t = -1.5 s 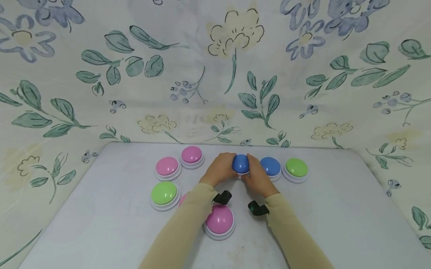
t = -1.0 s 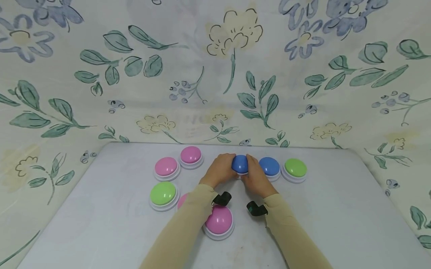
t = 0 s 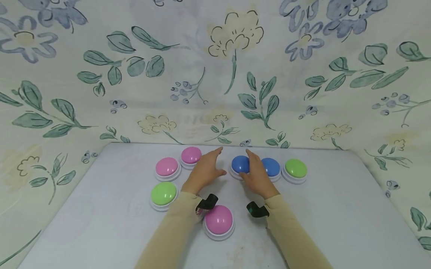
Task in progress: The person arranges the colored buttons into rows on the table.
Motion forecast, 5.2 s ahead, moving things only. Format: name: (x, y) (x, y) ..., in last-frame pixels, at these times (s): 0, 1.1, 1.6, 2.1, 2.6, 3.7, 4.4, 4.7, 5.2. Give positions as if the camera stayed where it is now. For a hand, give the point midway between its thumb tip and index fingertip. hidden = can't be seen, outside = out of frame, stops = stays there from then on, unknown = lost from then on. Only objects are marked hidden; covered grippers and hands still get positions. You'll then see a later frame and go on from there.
left hand: (213, 159) (186, 148) (181, 147) (179, 152) (178, 157) (176, 158) (179, 156) stops
right hand: (232, 160) (215, 157) (203, 154) (193, 154) (188, 156) (187, 155) (191, 153) stops

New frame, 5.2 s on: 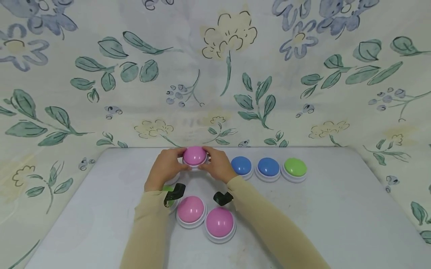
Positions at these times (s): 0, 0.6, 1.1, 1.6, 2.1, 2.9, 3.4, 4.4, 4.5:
magenta dome button: (195, 157) (199, 159) (202, 160) (206, 163) (209, 164) (211, 166) stops
left hand: (180, 158) (184, 161) (188, 164) (191, 165) (194, 167) (197, 169) (198, 170) (197, 162) (195, 160)
right hand: (190, 156) (194, 158) (197, 161) (201, 162) (204, 163) (206, 166) (203, 168) (202, 163) (202, 161)

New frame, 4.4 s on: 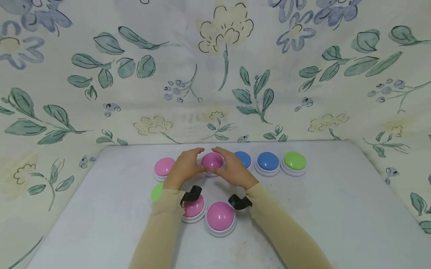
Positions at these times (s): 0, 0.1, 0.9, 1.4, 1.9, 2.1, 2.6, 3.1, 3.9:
magenta dome button: (220, 218) (220, 218) (220, 218) (220, 218) (220, 218) (220, 218) (220, 217) (221, 218) (237, 214)
left hand: (196, 158) (195, 156) (201, 172) (203, 201) (202, 216) (202, 216) (203, 215) (205, 216) (219, 212)
right hand: (201, 159) (201, 157) (213, 168) (218, 197) (219, 213) (218, 216) (216, 216) (217, 216) (229, 214)

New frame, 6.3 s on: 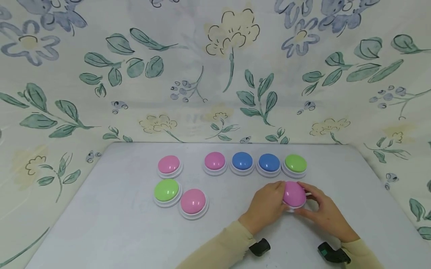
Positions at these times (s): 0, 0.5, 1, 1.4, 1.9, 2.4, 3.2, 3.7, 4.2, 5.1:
magenta dome button: (294, 196) (299, 194) (304, 193) stops
left hand: (274, 192) (281, 192) (285, 190) (287, 191) (287, 189) (288, 190) (288, 189) (276, 188) (242, 190) (185, 191)
right hand: (282, 194) (288, 193) (293, 192) (295, 191) (297, 191) (298, 191) (298, 190) (297, 183) (272, 185) (228, 192)

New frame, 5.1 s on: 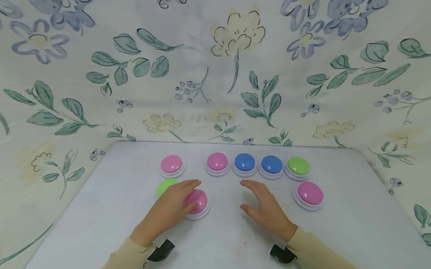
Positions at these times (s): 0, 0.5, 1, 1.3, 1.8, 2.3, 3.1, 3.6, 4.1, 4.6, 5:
light pink dome button: (195, 203) (195, 203) (195, 203) (195, 203) (195, 204) (195, 204) (209, 200) (221, 197) (231, 196) (245, 195) (255, 194)
left hand: (187, 191) (181, 198) (179, 203) (180, 203) (180, 203) (180, 203) (194, 199) (204, 196) (215, 194) (229, 193) (238, 192)
right hand: (230, 193) (212, 196) (198, 199) (193, 199) (191, 201) (190, 201) (204, 197) (214, 195) (225, 193) (237, 192) (247, 192)

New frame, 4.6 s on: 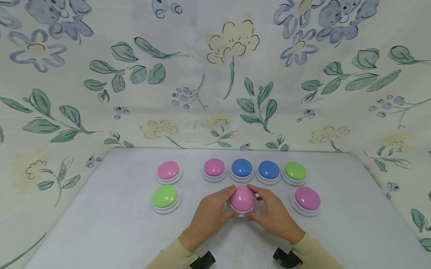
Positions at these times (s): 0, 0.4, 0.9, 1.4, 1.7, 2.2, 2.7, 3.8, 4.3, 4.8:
light pink dome button: (242, 200) (252, 199) (262, 199) (269, 200) (272, 200) stops
left hand: (226, 198) (236, 197) (245, 196) (253, 197) (256, 198) (258, 198) (258, 198) (205, 187) (171, 180) (159, 188)
right hand: (234, 198) (244, 198) (253, 197) (260, 198) (263, 198) (264, 199) (263, 199) (229, 195) (198, 196) (184, 195)

